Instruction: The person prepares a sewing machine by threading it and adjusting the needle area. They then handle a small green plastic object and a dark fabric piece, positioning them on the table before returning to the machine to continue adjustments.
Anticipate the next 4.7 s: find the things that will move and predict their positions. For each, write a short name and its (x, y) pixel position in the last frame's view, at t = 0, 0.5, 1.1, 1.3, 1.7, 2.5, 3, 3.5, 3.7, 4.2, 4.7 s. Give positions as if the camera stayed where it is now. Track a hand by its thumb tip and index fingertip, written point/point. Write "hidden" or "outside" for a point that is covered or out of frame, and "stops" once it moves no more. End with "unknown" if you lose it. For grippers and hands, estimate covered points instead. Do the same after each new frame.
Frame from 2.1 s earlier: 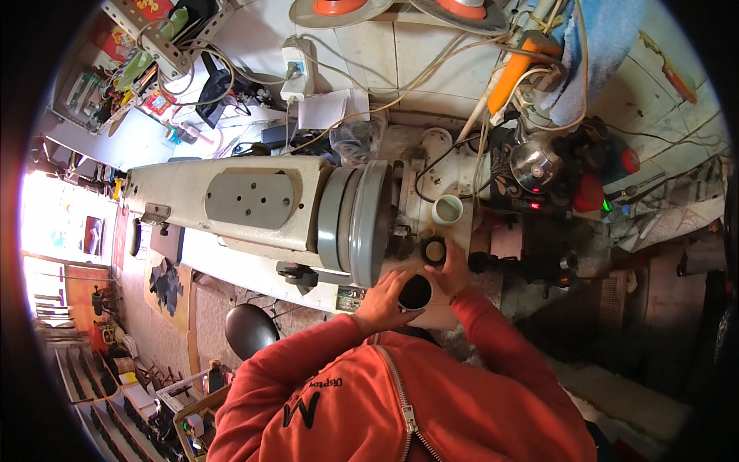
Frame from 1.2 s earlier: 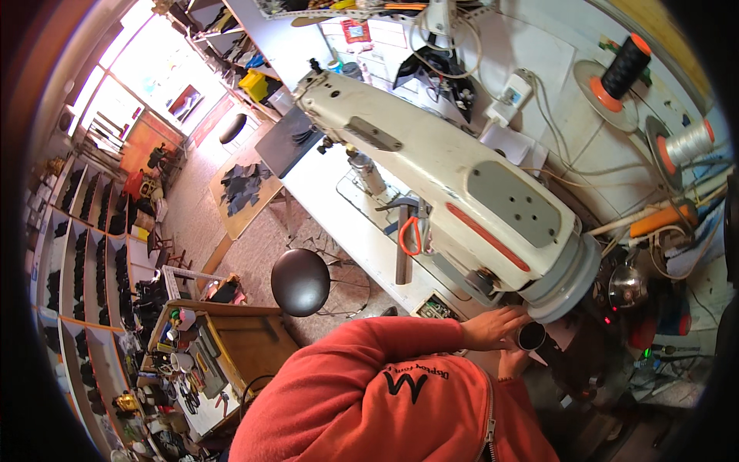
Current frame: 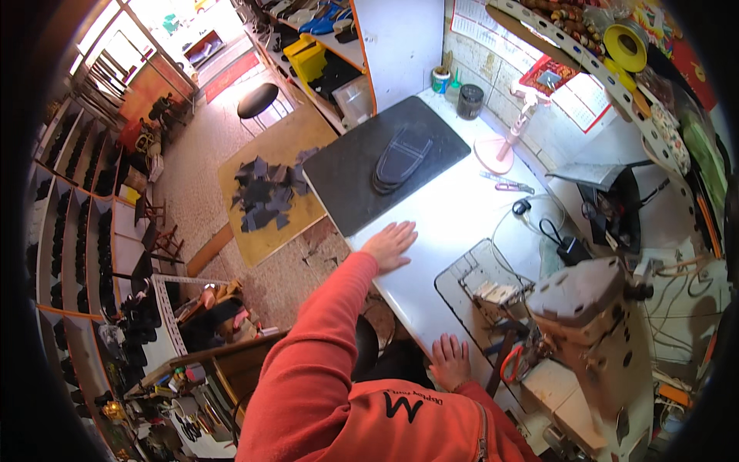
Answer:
dark sewing thread: hidden hidden hidden hidden hidden hidden hidden (518, 293) (519, 292) (500, 310) (498, 318)
left hand: (409, 259)/(415, 231) (405, 264)/(414, 236) (403, 262)/(413, 236) (406, 260)/(415, 234) (406, 260)/(415, 234) (401, 257)/(412, 234) (394, 254)/(402, 240) (512, 300)/(526, 283) (520, 295)/(525, 287) (491, 310)/(492, 310) (486, 315)/(487, 315)
right hand: (433, 367)/(435, 342) (432, 364)/(435, 349) (431, 367)/(436, 350) (400, 359)/(400, 346) (370, 325)/(372, 328) (379, 305)/(382, 307) (503, 330)/(513, 331) (512, 306)/(533, 301) (510, 304)/(532, 299) (516, 303)/(532, 298) (528, 344)/(577, 321)

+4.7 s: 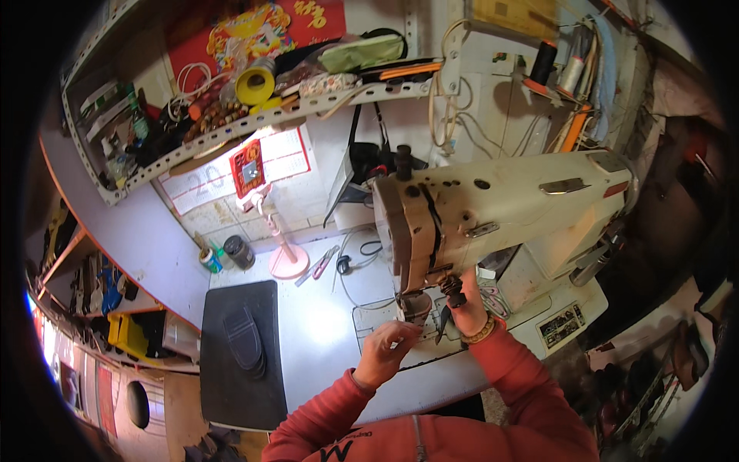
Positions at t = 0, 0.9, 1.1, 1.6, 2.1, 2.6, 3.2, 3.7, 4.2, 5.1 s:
pink thread snips: hidden hidden hidden hidden hidden hidden (479, 312) (414, 397) (408, 395) (414, 405)
dark sewing thread: (420, 327) (423, 324) (430, 339) (424, 333) (416, 327) (409, 321) (424, 367) (407, 401) (397, 404) (403, 404)
left hand: (413, 338)/(412, 337) (418, 329)/(420, 329) (430, 348)/(429, 350) outside (341, 434)/(337, 435) (410, 328)/(408, 327) (425, 379)/(422, 379) (402, 401)/(407, 404) (393, 407)/(395, 407) (400, 405)/(388, 387)
right hand: (450, 302)/(451, 245) (449, 289)/(444, 277) (437, 314)/(427, 316) (389, 355)/(377, 351) (491, 300)/(492, 293) (487, 296)/(490, 288) (480, 310)/(481, 309) (412, 403)/(414, 394) (403, 402)/(408, 393) (414, 410)/(415, 400)

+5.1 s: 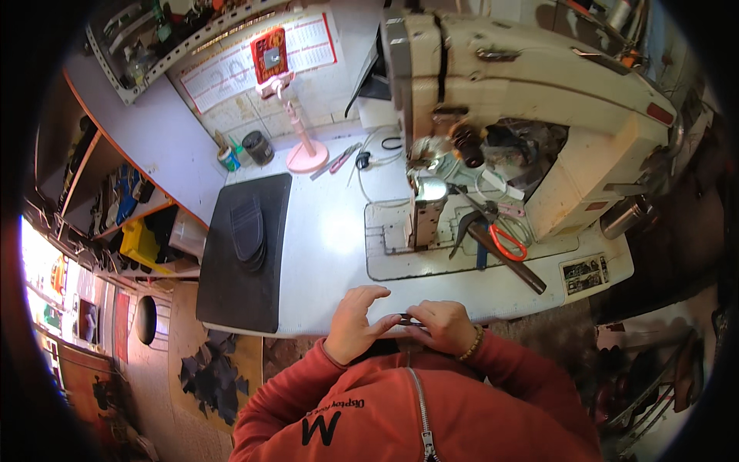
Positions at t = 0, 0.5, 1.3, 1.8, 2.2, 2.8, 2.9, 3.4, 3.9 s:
pink thread snips: (412, 320) (450, 280) hidden hidden hidden hidden hidden hidden hidden
dark sewing thread: (400, 315) (407, 272) (418, 196) (416, 217) (419, 180) (420, 184) hidden hidden hidden
left hand: (397, 316)/(387, 292) (422, 201)/(401, 190) (404, 235)/(397, 225) (406, 225)/(409, 217) (398, 225)/(394, 215) (387, 235)/(383, 223) (386, 237)/(382, 225) (384, 247)/(382, 237) (381, 249)/(379, 240)
right hand: (411, 326)/(414, 315) (452, 288)/(454, 276) (423, 200)/(427, 196) (425, 222)/(428, 222) (420, 182)/(422, 180) (420, 186)/(426, 182) (419, 183)/(427, 173) (420, 186)/(424, 181) (409, 183)/(414, 177)

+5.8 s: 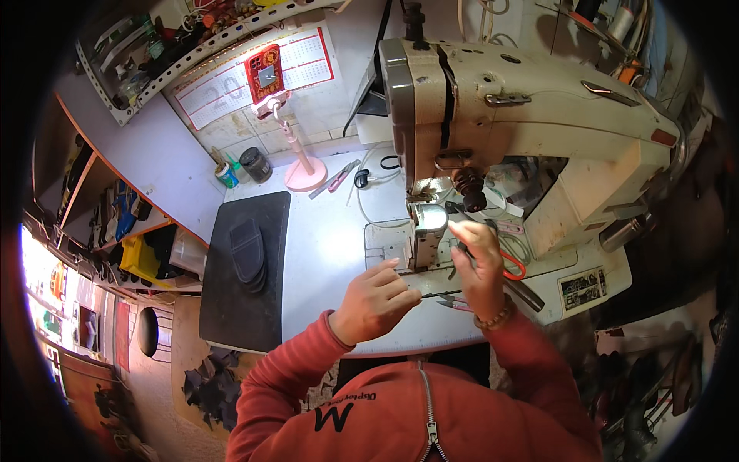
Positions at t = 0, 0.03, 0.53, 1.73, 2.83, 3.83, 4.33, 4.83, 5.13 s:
left hand: (413, 301)/(416, 299) (412, 300)/(413, 298) (399, 296)/(396, 292) (395, 289)/(392, 286) (390, 295)/(390, 294) (392, 302)/(392, 300) stops
right hand: (453, 258)/(451, 239) (448, 251)/(447, 227) (405, 253)/(422, 210) (410, 251)/(419, 213) (464, 276)/(464, 267) (416, 217)/(416, 216) (418, 212)/(419, 208) stops

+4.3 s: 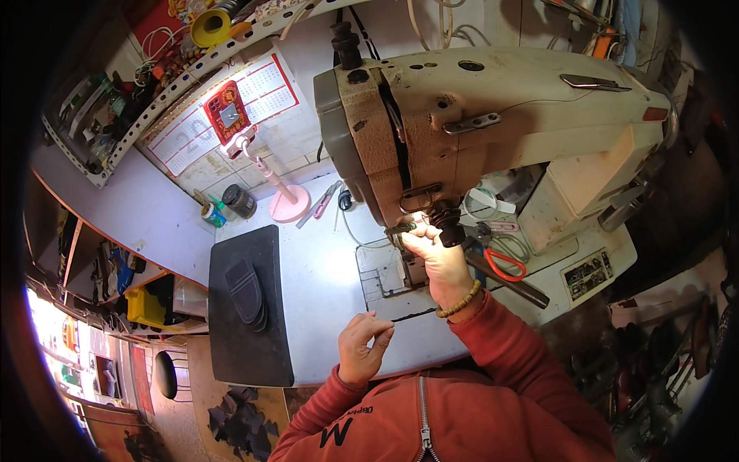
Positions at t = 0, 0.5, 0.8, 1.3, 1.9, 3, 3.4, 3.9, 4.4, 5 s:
grey table drawer: hidden hidden hidden hidden hidden hidden hidden (276, 393) (276, 401) (269, 417)
left hand: (392, 328)/(390, 326) (391, 328)/(390, 326) (387, 328)/(386, 326) (391, 327)/(390, 324) (394, 327)/(394, 324) (279, 353)/(263, 347) (250, 386)/(259, 376) (264, 415)/(272, 402) (266, 431)/(273, 419) (267, 424)/(261, 429)
right hand: (403, 235)/(404, 229) (403, 236)/(403, 233) (406, 238)/(403, 232) (408, 238)/(398, 234) (403, 240)/(399, 233) (424, 252)/(411, 233) (439, 239)/(432, 215) (434, 235)/(435, 207) (436, 233)/(437, 206) (439, 229)/(443, 201)

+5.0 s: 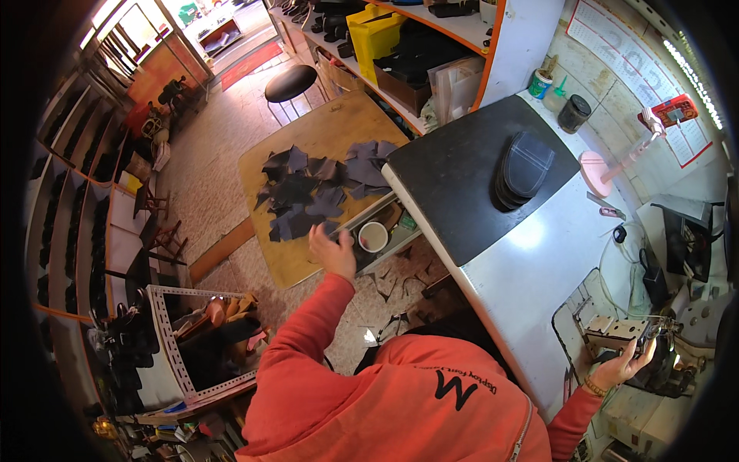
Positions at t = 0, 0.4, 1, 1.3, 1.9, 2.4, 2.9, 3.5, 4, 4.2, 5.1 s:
case of green needle packets: hidden hidden hidden (428, 228) (525, 291) (522, 283) (524, 282) (527, 285) (543, 285) stops
translucent blue case cap: hidden hidden hidden (438, 224) (529, 295) (551, 293) (558, 289) stops
single green needle packet: hidden hidden hidden hidden hidden hidden hidden (544, 285) (541, 304) (535, 314) (534, 317)
left hand: (345, 232)/(333, 226) (413, 224)/(399, 207) (398, 228)/(386, 211) (428, 243)/(428, 219) (513, 301)/(532, 281) (511, 293)/(526, 271) (513, 293)/(529, 271) (515, 293)/(533, 273) (545, 304)/(537, 306) stops
right hand: (638, 343)/(654, 336) (636, 344)/(652, 337) (634, 346)/(650, 337) (614, 367)/(640, 363) (520, 304)/(534, 283) (540, 300)/(559, 280) (531, 298)/(536, 282) (548, 298)/(553, 289) (543, 314)/(540, 309) (540, 322)/(534, 326) (539, 326)/(538, 333)

